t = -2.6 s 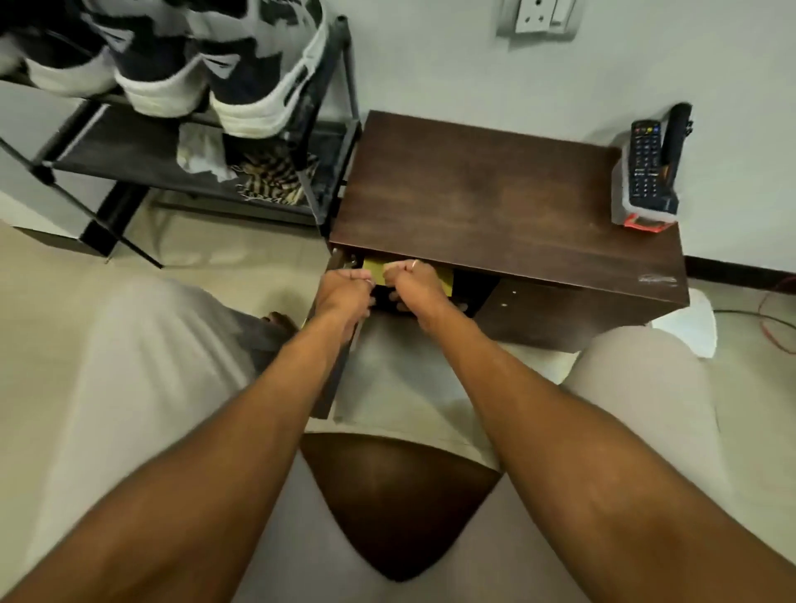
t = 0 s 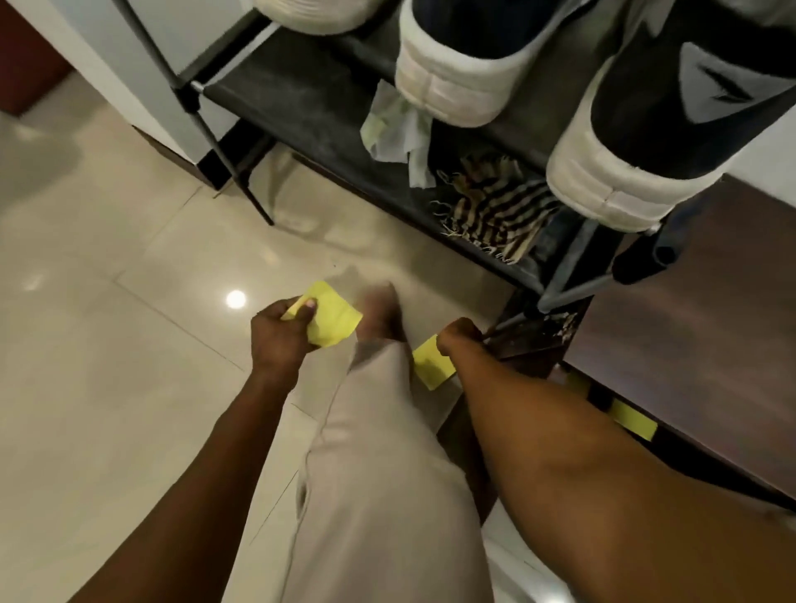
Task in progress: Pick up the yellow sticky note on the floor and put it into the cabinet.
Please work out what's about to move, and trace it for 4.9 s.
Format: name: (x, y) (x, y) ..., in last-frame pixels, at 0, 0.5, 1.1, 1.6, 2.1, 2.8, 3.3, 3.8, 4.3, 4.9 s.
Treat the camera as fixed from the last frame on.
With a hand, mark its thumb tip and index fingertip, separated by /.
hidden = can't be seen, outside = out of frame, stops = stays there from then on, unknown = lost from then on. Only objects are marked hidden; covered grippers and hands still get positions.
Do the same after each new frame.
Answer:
yellow sticky note: (326, 315) (379, 294) (381, 275) (428, 299) (794, 465) outside outside (652, 485) hidden hidden
yellow sticky note: hidden hidden (420, 321) (562, 342) outside outside outside (659, 490) (627, 423) (630, 425)
left hand: (312, 303)/(312, 300) (369, 278)/(369, 279) (370, 257)/(372, 255) (410, 277)/(402, 265) outside outside outside (631, 502)/(627, 494) (617, 403)/(603, 396) (625, 401)/(613, 394)

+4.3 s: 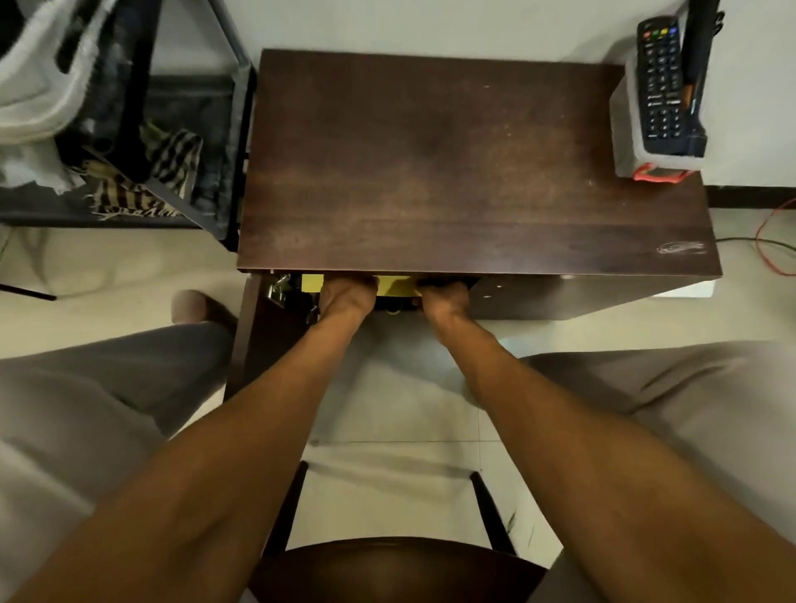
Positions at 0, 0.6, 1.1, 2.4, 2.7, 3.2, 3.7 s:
dark brown cabinet door: (264, 348) (264, 348) (276, 386) (358, 364) (370, 351) (376, 312) (386, 324)
left hand: (371, 275)/(367, 276) (375, 270)/(374, 270) (315, 297)/(315, 306) (322, 315)/(313, 323) (328, 302)/(320, 309) (327, 278)/(321, 304) (370, 297)/(355, 286)
right hand: (418, 288)/(424, 282) (419, 298)/(426, 293) (394, 323)/(392, 300) (430, 390)/(432, 405) (447, 358)/(444, 362) (474, 295)/(463, 284) (474, 295)/(460, 282)

